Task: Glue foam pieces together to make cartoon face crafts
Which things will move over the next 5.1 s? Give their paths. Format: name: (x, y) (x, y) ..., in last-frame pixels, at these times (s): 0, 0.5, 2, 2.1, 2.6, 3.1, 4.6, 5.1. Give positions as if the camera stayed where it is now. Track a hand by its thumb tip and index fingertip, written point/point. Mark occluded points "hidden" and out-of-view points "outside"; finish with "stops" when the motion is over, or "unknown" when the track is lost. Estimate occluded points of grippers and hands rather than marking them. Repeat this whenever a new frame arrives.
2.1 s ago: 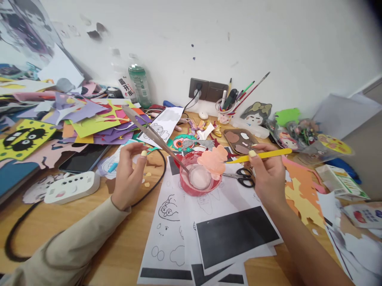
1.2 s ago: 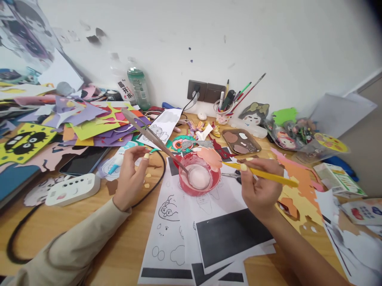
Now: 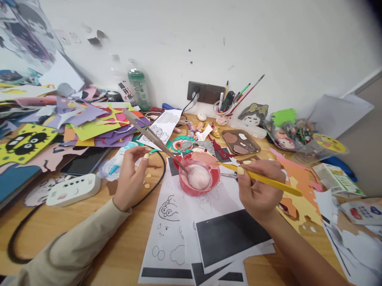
yellow tweezers: (263, 179) (239, 197) (227, 194) (228, 194) (231, 181) (240, 175) hidden (271, 154)
peach foam cutout: (207, 159) (202, 155) (196, 161) (197, 161) (196, 161) (196, 162) hidden (210, 149)
right hand: (241, 170)/(245, 166) (217, 176)/(220, 187) (216, 184)/(216, 185) (216, 184)/(216, 184) (220, 178)/(217, 177) (227, 173)/(226, 172) unknown

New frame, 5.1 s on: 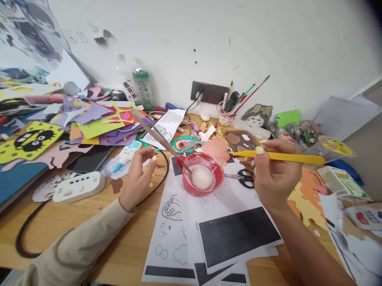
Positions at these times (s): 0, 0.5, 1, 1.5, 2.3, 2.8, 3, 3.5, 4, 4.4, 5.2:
yellow tweezers: (278, 156) (263, 157) (271, 157) (266, 159) (267, 159) (268, 160) (276, 159) (268, 161) (251, 162) (249, 165) (260, 158)
peach foam cutout: (215, 150) (213, 154) (217, 153) (213, 156) (214, 155) (215, 155) (219, 152) (211, 163) (202, 176) (201, 181) (205, 168)
right hand: (257, 151)/(262, 143) (247, 154)/(248, 147) (253, 153)/(257, 145) (249, 156)/(253, 148) unknown

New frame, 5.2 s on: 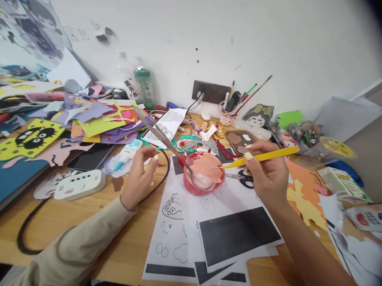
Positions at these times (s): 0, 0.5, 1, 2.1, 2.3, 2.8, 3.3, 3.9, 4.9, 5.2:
yellow tweezers: (263, 157) (248, 164) (243, 169) (242, 174) (242, 174) (241, 175) (247, 170) (254, 159) (271, 157) (271, 157)
peach foam cutout: (207, 167) (203, 181) (201, 186) (202, 185) (202, 185) (202, 185) (202, 185) (206, 169) (218, 156) (218, 156)
right hand: (247, 156)/(247, 149) (237, 163)/(236, 157) (233, 168)/(232, 163) (232, 176)/(229, 168) (231, 176)/(230, 169) (232, 177)/(229, 170) (235, 171)/(234, 165) (245, 155)/(247, 150) (260, 152)/(265, 146) (261, 152)/(266, 146)

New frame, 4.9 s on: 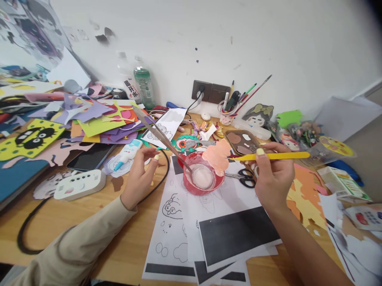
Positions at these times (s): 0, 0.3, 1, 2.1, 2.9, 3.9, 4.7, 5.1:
yellow tweezers: (270, 156) (270, 157) (277, 156) (274, 160) (271, 176) (247, 191) (230, 207) (247, 196)
peach foam cutout: (217, 156) (217, 156) (219, 153) (217, 153) (216, 153) (211, 151) (203, 162) (204, 162)
right hand: (259, 151)/(264, 145) (260, 151)/(265, 146) (263, 151)/(267, 145) (255, 155)/(261, 148) (245, 165)/(249, 161) (231, 176)/(230, 181) (218, 192)/(215, 196) (231, 183)/(227, 184)

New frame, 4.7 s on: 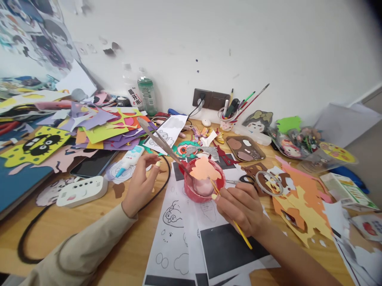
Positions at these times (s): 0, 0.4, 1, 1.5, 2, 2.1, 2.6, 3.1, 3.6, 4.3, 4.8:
yellow tweezers: (231, 216) (248, 205) (265, 163) (277, 161) (265, 165) (262, 166) (247, 170) (255, 170) (262, 185) (237, 200) (251, 187)
peach foam cutout: (204, 169) (205, 170) (214, 164) (224, 160) (210, 173) (209, 178) (203, 189) (205, 178) (202, 179) (188, 187) (196, 183)
right hand: (219, 200)/(216, 204) (232, 191)/(228, 192) (255, 159)/(260, 153) (264, 157)/(269, 150) (251, 163)/(253, 156) (248, 164)/(250, 157) (236, 168)/(237, 164) (245, 166)/(246, 161) (244, 180)/(246, 173) (222, 196)/(223, 191) (233, 182)/(237, 175)

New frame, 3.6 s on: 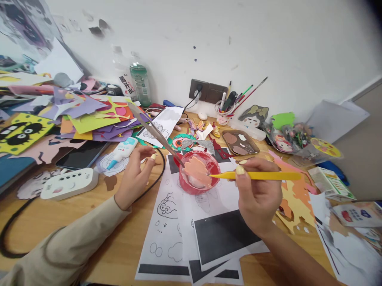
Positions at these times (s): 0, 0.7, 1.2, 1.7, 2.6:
yellow tweezers: (257, 176) (232, 190) (246, 178) (267, 159) (310, 134)
peach foam cutout: (197, 171) (182, 178) (191, 174) (213, 154) (246, 131)
right hand: (239, 171)/(242, 164) (217, 187)/(218, 182) (228, 174)/(233, 166) (251, 154)/(256, 149) (297, 129)/(302, 124)

